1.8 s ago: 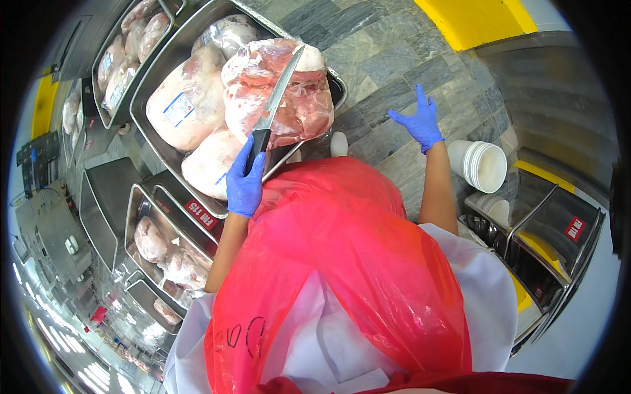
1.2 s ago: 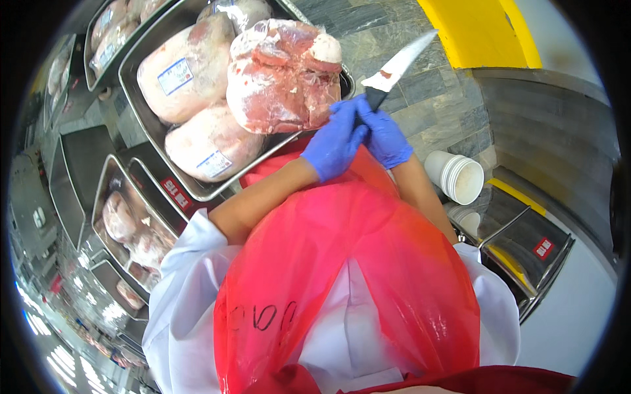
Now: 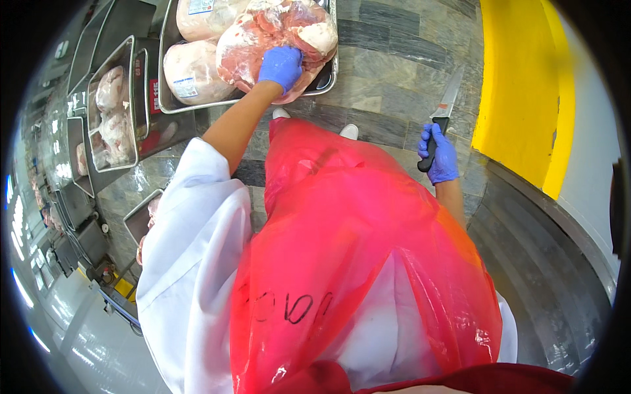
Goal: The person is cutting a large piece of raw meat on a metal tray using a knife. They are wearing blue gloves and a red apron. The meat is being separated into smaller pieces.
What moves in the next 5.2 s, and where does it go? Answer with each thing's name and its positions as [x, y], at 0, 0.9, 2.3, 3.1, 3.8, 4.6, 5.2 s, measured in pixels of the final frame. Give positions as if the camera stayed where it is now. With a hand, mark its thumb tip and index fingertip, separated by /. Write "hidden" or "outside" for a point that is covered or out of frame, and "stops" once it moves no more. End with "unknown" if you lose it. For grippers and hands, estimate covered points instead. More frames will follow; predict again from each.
black-handled knife: [443, 114] [437, 128] [473, 134] [469, 137] [461, 146] [472, 144] [471, 142]
left hand: [299, 59]/[293, 60] [310, 72]/[318, 60] [299, 59]/[299, 56] [316, 74]/[313, 66] [306, 58]/[302, 54] [310, 57]/[309, 59] [326, 81]/[323, 76]
right hand: [435, 123]/[424, 126] [431, 127]/[421, 129] [468, 132]/[462, 132] [464, 134]/[459, 133] [459, 142]/[452, 143] [469, 138]/[464, 139] [470, 137]/[464, 138]

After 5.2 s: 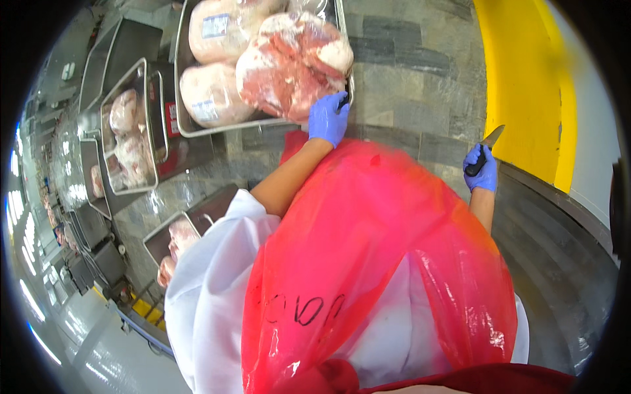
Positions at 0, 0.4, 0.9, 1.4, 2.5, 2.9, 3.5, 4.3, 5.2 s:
black-handled knife: [485, 149] [496, 152] [507, 153] [499, 170] [468, 115] [406, 52] [260, 109] [263, 84] [257, 60]
left hand: [347, 99]/[343, 95] [319, 71]/[345, 76] [326, 66]/[335, 58] [322, 65]/[329, 67] [357, 103]/[353, 99] [390, 109]/[390, 103] [283, 138]/[284, 145] [248, 113]/[241, 120] [222, 72]/[230, 59]
right hand: [484, 144]/[479, 145] [496, 147]/[490, 150] [508, 149]/[501, 152] [501, 166]/[493, 169] [465, 116]/[457, 119] [400, 73]/[386, 80] [333, 78]/[325, 40] [342, 59]/[326, 43] [311, 52]/[323, 36]

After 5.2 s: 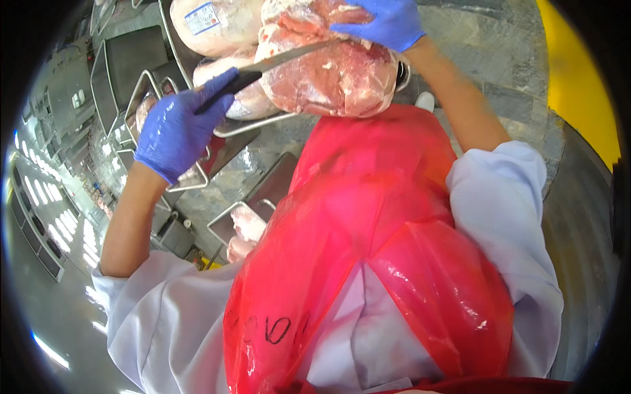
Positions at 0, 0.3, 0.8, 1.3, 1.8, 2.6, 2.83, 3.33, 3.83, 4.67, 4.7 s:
black-handled knife: [268, 64] [285, 43] [311, 51] [311, 82] [316, 72] [313, 71] [327, 70] [305, 101] [315, 108] [297, 56] [296, 55]
large unwrapped piece of raw meat: [326, 51] [329, 50] [329, 48] [319, 57] [317, 41] [314, 38] [315, 37] [326, 42] stops
left hand: [227, 101]/[230, 74] [240, 69]/[244, 47] [290, 88]/[286, 66] [310, 135]/[303, 104] [318, 125]/[307, 99] [320, 113]/[306, 89] [338, 111]/[324, 86] [306, 149]/[291, 120] [315, 153]/[300, 126] [284, 75]/[279, 64] [285, 75]/[279, 65]
right hand: [341, 24]/outside [337, 20]/[349, 7] [331, 14]/[345, 11] [326, 8]/[326, 3] outside [374, 41]/[386, 23] [374, 48]/[388, 26] [376, 32]/[377, 22] [362, 22]/[373, 20] [358, 7]/outside [355, 8]/outside

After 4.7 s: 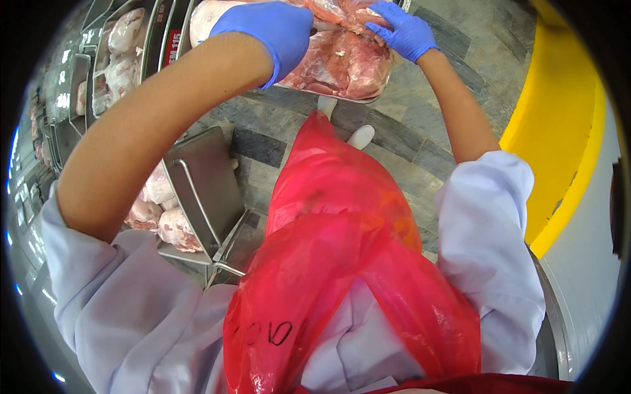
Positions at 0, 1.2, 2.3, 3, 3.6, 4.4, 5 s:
black-handled knife: [319, 26] [303, 58] [319, 24] [315, 40] [309, 48] [311, 44] [313, 51]
left hand: [302, 34]/[298, 26] [278, 98]/[287, 71] [299, 27]/[307, 14] [282, 70]/[292, 48] [285, 78]/[295, 53] [286, 65]/[290, 45] [282, 84]/[291, 57]
right hand: [373, 27]/[374, 10] [383, 8]/outside [363, 12]/[378, 11] outside/[364, 8] outside/[360, 6] [362, 3]/[367, 5] [387, 53]/[397, 47]

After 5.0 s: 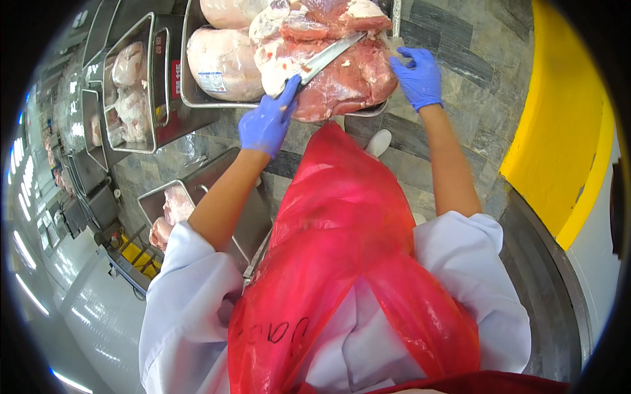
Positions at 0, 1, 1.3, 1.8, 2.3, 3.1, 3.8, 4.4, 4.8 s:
black-handled knife: [315, 66] [285, 100] [285, 90] [283, 53] [295, 67] [306, 75] [289, 62] [285, 61] [282, 65]
left hand: [290, 104]/[295, 76] [269, 144]/[261, 116] [268, 131]/[263, 101] [266, 67]/[264, 48] [275, 110]/[277, 83] [295, 116]/[292, 85] [271, 89]/[264, 65] [263, 89]/[259, 61] [259, 96]/[253, 67]
right hand: [390, 56]/[399, 48] [359, 31]/[369, 33] [360, 36]/[369, 37] [390, 45]/[393, 49] [386, 47]/[386, 51] [391, 44]/[393, 49] [375, 33]/[380, 32] [403, 53]/[401, 46] [430, 66]/[431, 61]

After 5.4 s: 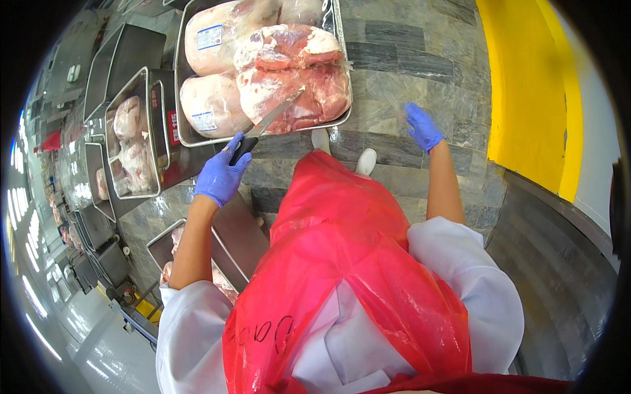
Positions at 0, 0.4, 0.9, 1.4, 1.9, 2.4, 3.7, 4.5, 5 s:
black-handled knife: [261, 126] [251, 122] [251, 105] [233, 79] [263, 11] [292, 10] [304, 67] [300, 76] [293, 62]
large unwrapped piece of raw meat: [293, 78] [293, 78] [290, 77] [291, 76] [290, 79] [290, 74] [290, 84] [288, 80] [283, 91]
left hand: [247, 156]/[238, 132] [238, 154]/[228, 132] [236, 131]/[228, 111] [206, 104]/[208, 82] [234, 22]/[243, 4] [267, 11]/outside [278, 66]/[295, 52] [275, 87]/[285, 63] [273, 63]/[285, 50]
right hand: [408, 103]/[406, 105] [394, 76]/[398, 73] [313, 65]/[308, 36] [318, 56]/[311, 40] [339, 79]/[347, 68] [326, 63]/[332, 59] [333, 93]/[347, 93] [340, 90]/[350, 93] [349, 82]/[357, 87]

